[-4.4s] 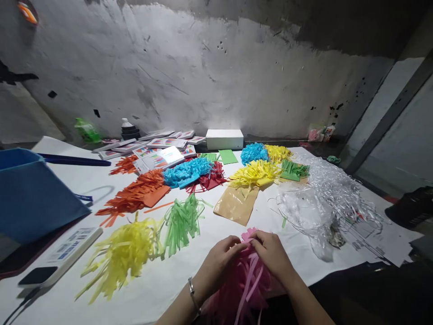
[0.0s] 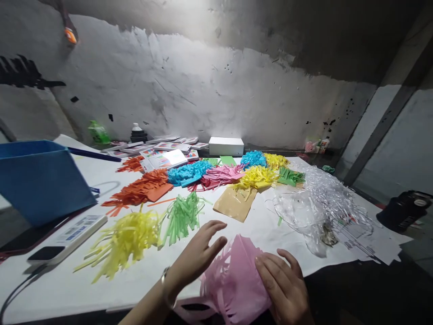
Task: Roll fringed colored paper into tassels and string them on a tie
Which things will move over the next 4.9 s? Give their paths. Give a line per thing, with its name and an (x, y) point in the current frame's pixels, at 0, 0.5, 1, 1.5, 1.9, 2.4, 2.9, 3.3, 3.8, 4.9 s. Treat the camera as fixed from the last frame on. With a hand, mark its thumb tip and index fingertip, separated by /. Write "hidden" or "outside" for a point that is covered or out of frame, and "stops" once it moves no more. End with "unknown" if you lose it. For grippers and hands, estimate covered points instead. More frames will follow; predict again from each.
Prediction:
pink fringed paper sheet: (238, 280) (257, 277) (244, 254) (230, 262) (224, 262) (228, 264) (230, 256) (230, 256) (226, 264) (227, 270)
left hand: (226, 243)/(230, 236) (263, 285)/(273, 303) (205, 252)/(209, 244) (218, 277)/(230, 282) (186, 274)/(202, 263) (218, 281)/(224, 282) (212, 249)/(212, 255) (222, 257)/(224, 246) (216, 269)/(215, 273) (216, 276)/(216, 278)
right hand: (271, 284)/(254, 265) (281, 263)/(265, 246) (264, 265)/(246, 255) (244, 285)/(234, 273) (247, 283)/(238, 276) (248, 275)/(243, 274) (244, 242)/(242, 242) (237, 258)/(231, 262) (239, 268)/(234, 271) (241, 269)/(236, 273)

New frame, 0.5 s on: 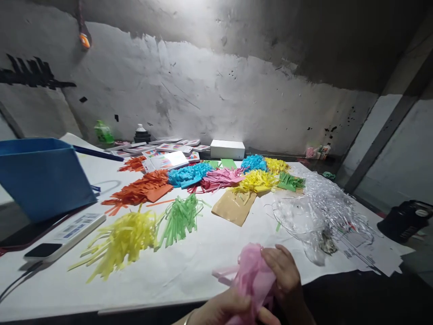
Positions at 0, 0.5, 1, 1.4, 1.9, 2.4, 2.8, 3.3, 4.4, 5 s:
pink fringed paper sheet: (253, 282) (241, 258) (226, 265) (220, 265) (225, 268) (227, 260) (227, 260) (223, 267) (223, 273) (221, 271)
left hand: (259, 290)/(269, 310) (202, 254)/(206, 246) (214, 280)/(226, 286) (182, 276)/(199, 265) (214, 284)/(220, 286) (210, 251)/(209, 257) (219, 260)/(222, 249) (212, 272)/(211, 277) (212, 280)/(212, 281) (215, 274)/(214, 278)
right hand: (278, 268)/(263, 250) (262, 270)/(243, 259) (240, 290)/(230, 278) (243, 288)/(235, 280) (245, 280)/(239, 278) (241, 246)/(240, 246) (234, 262)/(228, 265) (236, 272)/(231, 275) (238, 273)/(232, 277) (226, 273)/(223, 275)

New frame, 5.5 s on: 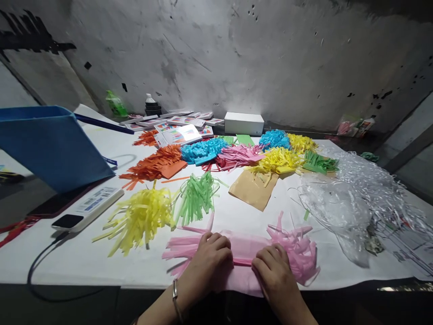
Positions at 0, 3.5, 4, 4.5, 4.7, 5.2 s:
pink fringed paper sheet: (242, 262) hidden hidden outside outside outside
left hand: (229, 260)/(232, 264) (340, 211)/(334, 206) (383, 271)/(364, 263) (305, 315)/(299, 313) outside (268, 317)/(283, 311)

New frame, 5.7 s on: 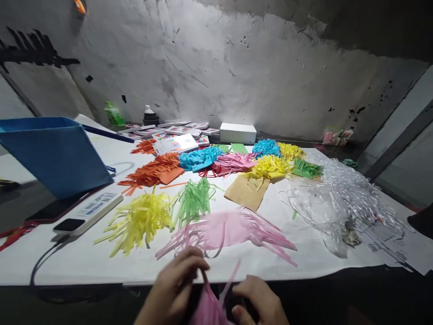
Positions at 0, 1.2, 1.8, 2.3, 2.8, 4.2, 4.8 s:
pink fringed paper sheet: (208, 305) (135, 215) stops
pink fringed paper sheet: (225, 230) (240, 260) (230, 255) (235, 264) (235, 261) (234, 270) (238, 262)
left hand: (192, 268)/(204, 272) (233, 276)/(241, 274) (208, 256)/(212, 258) (217, 262)/(226, 258) (227, 278)/(234, 275) (228, 275)/(228, 282) (224, 252)/(225, 256)
right hand: (240, 293)/(235, 282) (258, 281)/(249, 276) (253, 261)/(245, 261) (253, 280)/(243, 279) (255, 279)/(244, 273) (249, 282)/(240, 282) (256, 256)/(249, 256)

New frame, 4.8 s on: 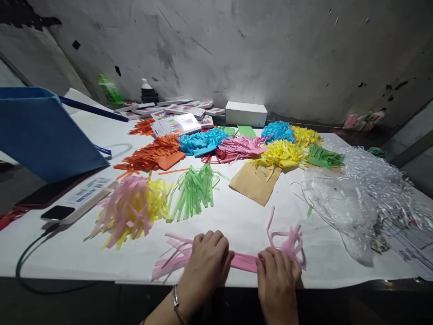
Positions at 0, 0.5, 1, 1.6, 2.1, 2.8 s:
pink fringed paper sheet: (244, 262) (243, 278) (242, 272) (242, 270) (241, 267) (241, 283)
left hand: (228, 250)/(229, 254) (230, 277)/(231, 286) (229, 267)/(229, 274) (227, 266)/(226, 275) (226, 261)/(230, 265) (226, 280)/(229, 290)
right hand: (264, 260)/(256, 258) (262, 287)/(256, 288) (260, 267)/(260, 277) (263, 272)/(256, 274) (261, 268)/(251, 268) (260, 283)/(254, 291)

